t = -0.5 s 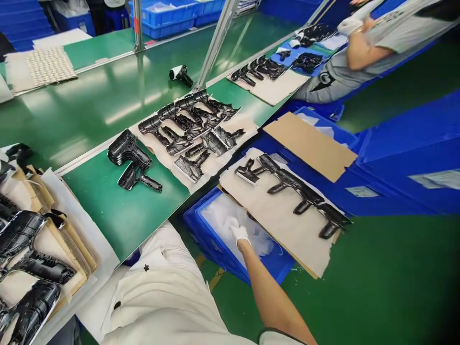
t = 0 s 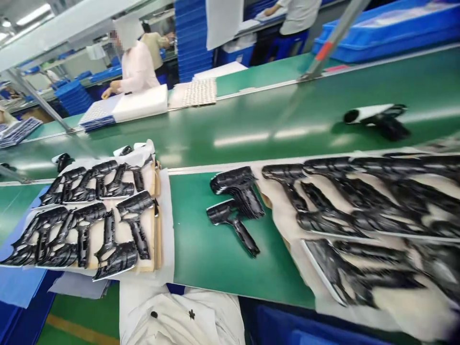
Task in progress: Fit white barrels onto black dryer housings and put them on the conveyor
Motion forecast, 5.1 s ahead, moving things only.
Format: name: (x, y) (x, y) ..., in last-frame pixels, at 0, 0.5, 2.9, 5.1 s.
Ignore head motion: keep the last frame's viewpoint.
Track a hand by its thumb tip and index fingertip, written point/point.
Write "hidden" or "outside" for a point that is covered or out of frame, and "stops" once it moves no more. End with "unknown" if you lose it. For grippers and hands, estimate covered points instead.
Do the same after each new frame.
black and white dryer housing: (137, 215) (137, 215) (126, 228) (136, 235)

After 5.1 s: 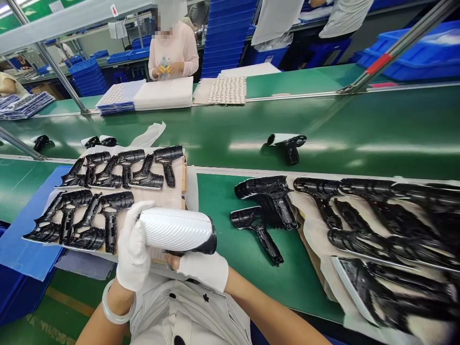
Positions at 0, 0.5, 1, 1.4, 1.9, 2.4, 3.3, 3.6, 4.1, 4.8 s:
black and white dryer housing: (177, 233) (194, 241) (195, 244) (191, 242) (194, 237) (192, 241) (199, 249) (196, 246) (192, 244) (197, 244)
left hand: (138, 217)/(147, 204) (182, 252)/(153, 206) (191, 262)/(157, 205) (190, 261)/(157, 204) (140, 222)/(148, 196) (183, 249)/(157, 199) (148, 225)/(153, 201) (177, 241)/(147, 196) (159, 218)/(150, 197) (145, 221)/(153, 195)

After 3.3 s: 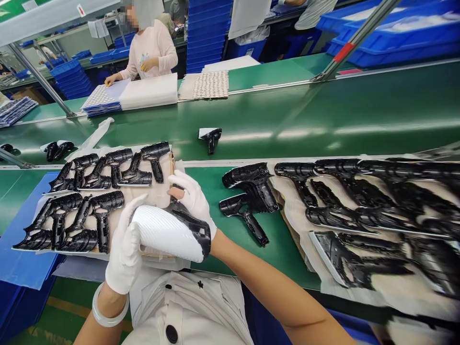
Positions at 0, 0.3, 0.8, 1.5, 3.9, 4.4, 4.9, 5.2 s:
black and white dryer housing: (172, 231) (170, 228) (168, 229) (171, 227) (197, 131) stops
black and white dryer housing: (155, 157) (155, 157) (155, 157) (155, 157) (157, 156) (156, 176) (135, 212) (134, 217)
black dryer half shell: (136, 173) (136, 173) (136, 173) (136, 173) (116, 186) (84, 216) (120, 213) (126, 219)
left hand: (133, 219)/(140, 197) (161, 230)/(133, 192) (144, 211)/(137, 192) (130, 215)/(138, 191) (105, 177)/(106, 185) (88, 211)/(76, 203) (112, 206)/(121, 194) (117, 201)/(131, 192)
right hand: (168, 189)/(163, 188) (164, 186)/(160, 184) (169, 187)/(167, 177) (168, 188)/(164, 180) (156, 158)/(160, 153) (174, 180)/(168, 160) (158, 207)/(151, 193) (155, 210)/(147, 197)

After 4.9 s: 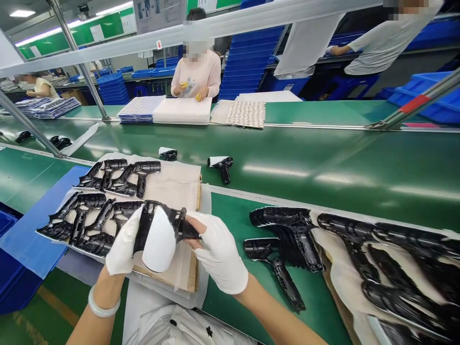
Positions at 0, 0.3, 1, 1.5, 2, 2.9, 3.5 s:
black and white dryer housing: (165, 235) (160, 238) (170, 259) (185, 249) (181, 253) (184, 255) (184, 255)
black dryer half shell: (144, 228) (148, 235) (167, 263) (181, 244) (179, 244) (183, 248) (184, 250)
left hand: (140, 219)/(147, 207) (145, 216)/(157, 208) (182, 276)/(160, 216) (158, 253)/(152, 214) (139, 229)/(150, 217) (191, 279)/(157, 217) (150, 229)/(158, 213)
right hand: (185, 233)/(182, 217) (179, 234)/(174, 219) (174, 237)/(174, 283) (191, 293)/(182, 289) (175, 302)/(179, 291) unknown

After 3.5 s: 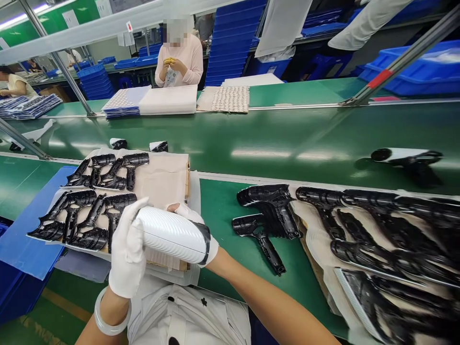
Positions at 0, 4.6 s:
black and white dryer housing: (172, 236) (150, 149)
black dryer half shell: (172, 231) (150, 149)
black and white dryer housing: (117, 206) (142, 223)
left hand: (137, 215)/(146, 200) (123, 249)/(133, 203)
right hand: (170, 212)/(172, 218) (153, 227)/(155, 225)

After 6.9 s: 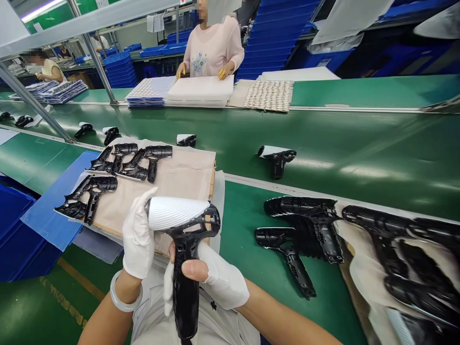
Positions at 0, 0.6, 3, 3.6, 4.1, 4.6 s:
left hand: (137, 205)/(155, 190) (163, 213)/(155, 185) (192, 253)/(159, 193) (202, 267)/(163, 193) (147, 207)/(162, 192) (165, 212)/(156, 192)

